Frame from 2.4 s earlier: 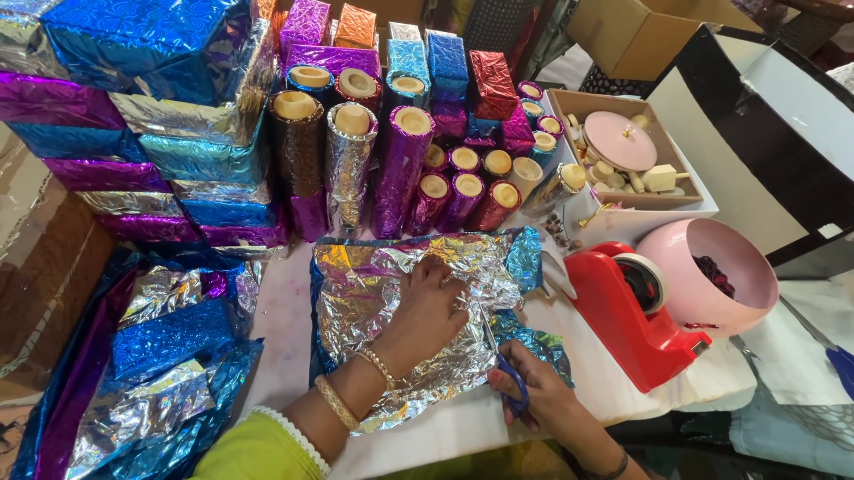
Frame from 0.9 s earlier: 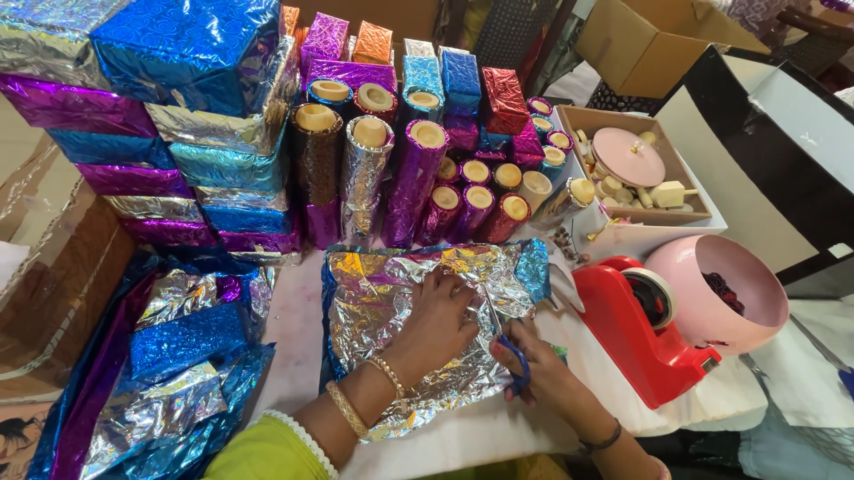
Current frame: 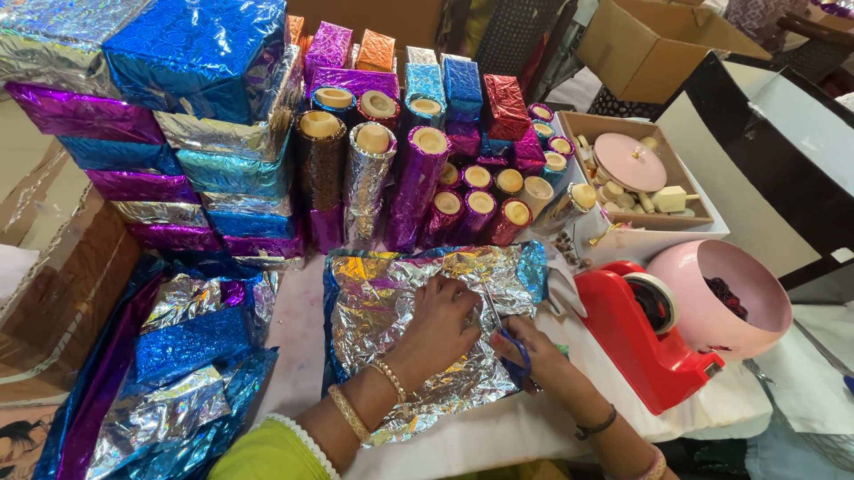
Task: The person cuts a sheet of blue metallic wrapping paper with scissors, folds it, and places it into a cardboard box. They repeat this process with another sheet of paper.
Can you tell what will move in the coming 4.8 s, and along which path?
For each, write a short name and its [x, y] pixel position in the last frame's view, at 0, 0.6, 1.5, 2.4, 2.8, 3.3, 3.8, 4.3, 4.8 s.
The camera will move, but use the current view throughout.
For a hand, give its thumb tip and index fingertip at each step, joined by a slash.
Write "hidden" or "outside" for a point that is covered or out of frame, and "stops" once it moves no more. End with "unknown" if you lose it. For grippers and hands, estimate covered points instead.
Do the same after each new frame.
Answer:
small blue foil scrap: hidden hidden hidden [449, 264] [453, 267] [441, 275] [451, 286] [450, 283] [452, 276]
left hand: [474, 331]/[475, 303] [473, 327]/[479, 302] [471, 310]/[474, 273] [456, 272]/[449, 273] [457, 276]/[445, 294] [457, 280]/[448, 278] [457, 297]/[455, 289] [453, 294]/[452, 285] [457, 281]/[454, 257]
right hand: [494, 335]/[496, 342] [489, 328]/[493, 336] [485, 332]/[500, 324] [476, 367]/[495, 326] [476, 367]/[493, 328] [477, 356]/[500, 322] [478, 365]/[502, 328] [476, 363]/[503, 328] [491, 343]/[500, 322]

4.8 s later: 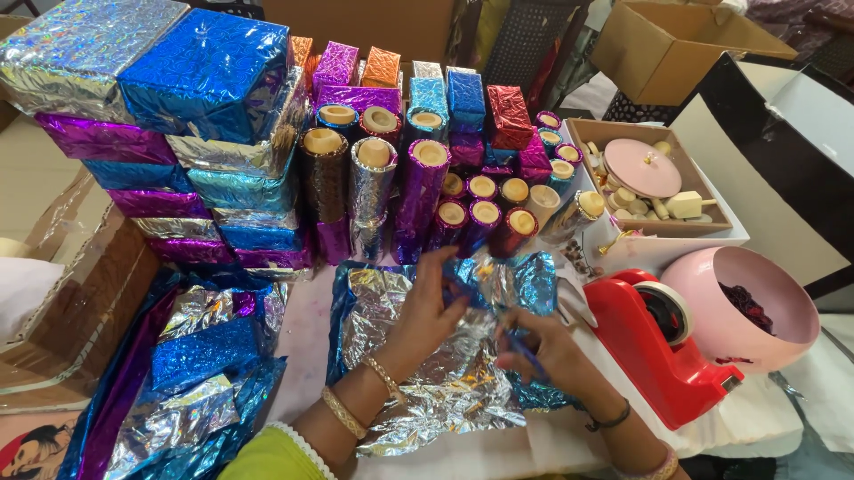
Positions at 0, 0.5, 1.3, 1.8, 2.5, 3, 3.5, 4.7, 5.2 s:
blue-handled scissors: [512, 340] [503, 382] [489, 343] [490, 375] [555, 341] [582, 408] [590, 388] [555, 450] [585, 477]
silver-backed foil sheet: [424, 355] [403, 359] [403, 359] [403, 359] [403, 359] [383, 361] [389, 365] stops
blue foil sheet: [535, 304] [535, 304] [535, 304] [535, 304] [535, 304] [492, 383] [509, 359] [506, 352] [507, 350]
small blue foil scrap: [459, 285] [433, 271] outside hidden hidden hidden hidden hidden hidden
left hand: [463, 290]/[460, 266] [426, 265]/[426, 255] outside outside [220, 459]/[199, 452] [443, 401]/[459, 353] [453, 405]/[459, 347] [496, 415]/[471, 324] [498, 412]/[478, 326]
right hand: [499, 353]/[509, 331] [477, 409]/[469, 358] [482, 359]/[473, 338] [470, 391]/[462, 356] [530, 356]/[541, 329] [556, 424]/[560, 396] [562, 401]/[571, 377] [533, 447]/[542, 419] outside/[580, 479]

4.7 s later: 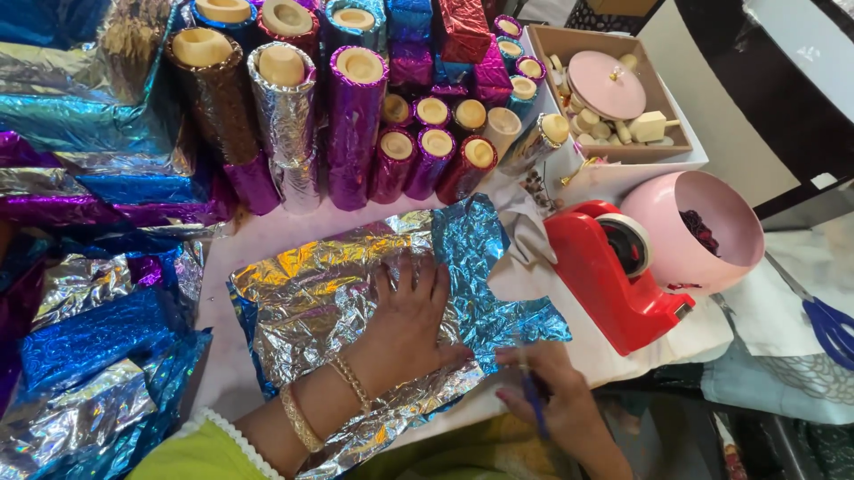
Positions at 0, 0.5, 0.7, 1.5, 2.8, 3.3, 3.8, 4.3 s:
blue-handled scissors: [531, 387] [557, 405] [560, 415] [548, 415] [542, 398] [541, 390] [539, 385] [537, 382]
left hand: [469, 358]/[438, 266] [471, 356]/[446, 268] [470, 355]/[455, 271] stops
right hand: [508, 386]/[516, 358] [536, 433]/[553, 408] [540, 456]/[559, 426] [533, 449]/[548, 440] [522, 424]/[543, 425] [524, 414]/[541, 422] [521, 406]/[537, 409] [518, 403]/[539, 411]

